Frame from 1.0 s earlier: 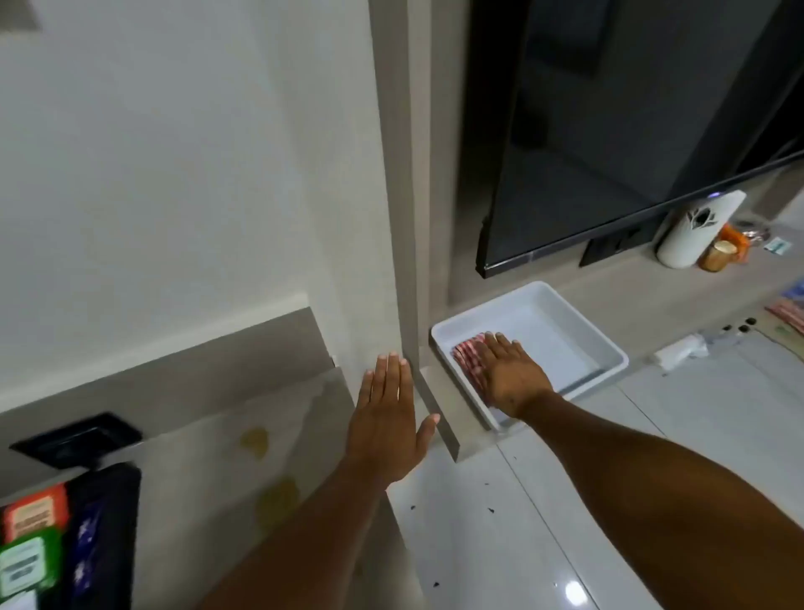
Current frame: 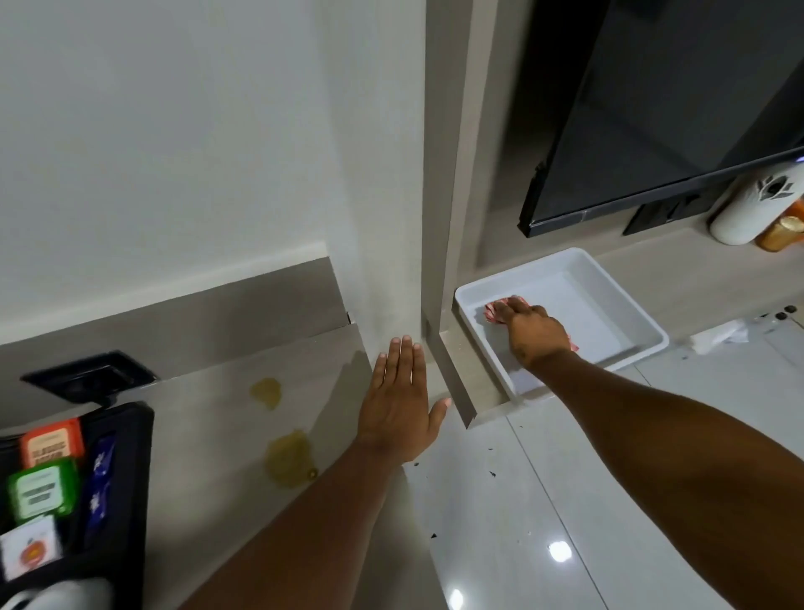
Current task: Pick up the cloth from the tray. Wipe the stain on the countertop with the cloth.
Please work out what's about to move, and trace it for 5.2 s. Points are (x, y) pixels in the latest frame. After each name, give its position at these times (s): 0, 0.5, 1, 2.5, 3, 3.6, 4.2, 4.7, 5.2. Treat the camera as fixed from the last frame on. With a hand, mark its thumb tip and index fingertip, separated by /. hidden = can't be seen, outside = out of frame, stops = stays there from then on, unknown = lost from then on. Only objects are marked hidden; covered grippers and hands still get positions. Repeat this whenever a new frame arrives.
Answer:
red and white checkered cloth: (500, 313) (396, 470) outside (321, 565) (327, 513) (318, 401) (277, 369) (245, 389) (314, 425)
left hand: (446, 394)/(413, 347) outside/(311, 556) outside outside outside outside stops
right hand: (508, 345)/(499, 307) (414, 506)/(396, 453) outside/(292, 608) (318, 605)/(322, 545) (318, 546)/(332, 493) (313, 420)/(320, 385) (269, 384)/(275, 360) (247, 405)/(243, 382) (320, 443)/(317, 411)

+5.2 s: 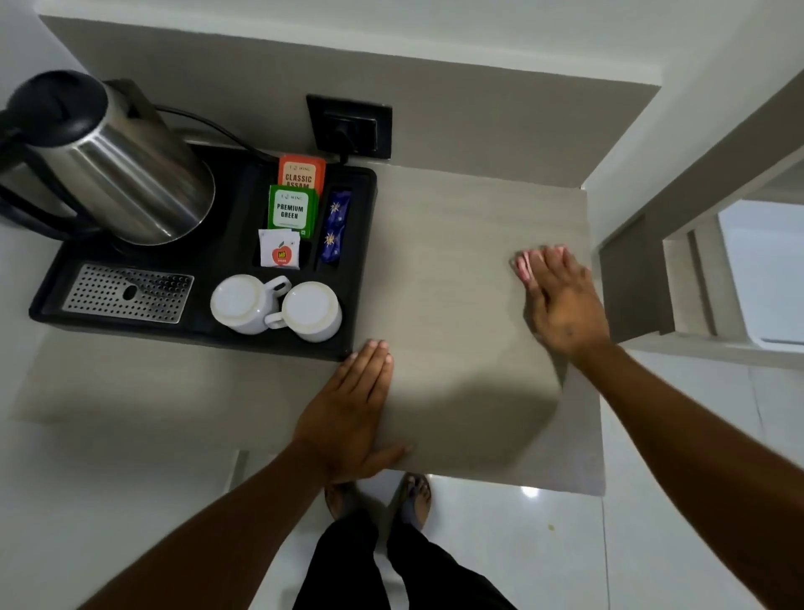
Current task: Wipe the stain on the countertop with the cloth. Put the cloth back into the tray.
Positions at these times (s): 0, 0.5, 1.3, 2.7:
red and white checkered cloth: (530, 264) (517, 369) (512, 351) (783, 244)
left hand: (410, 437)/(386, 356) (409, 437)/(386, 356) (409, 439)/(385, 356) (736, 288)/(697, 226)
right hand: (536, 282)/(533, 255) (513, 404)/(517, 361) (497, 374)/(518, 339) (783, 271)/(799, 230)

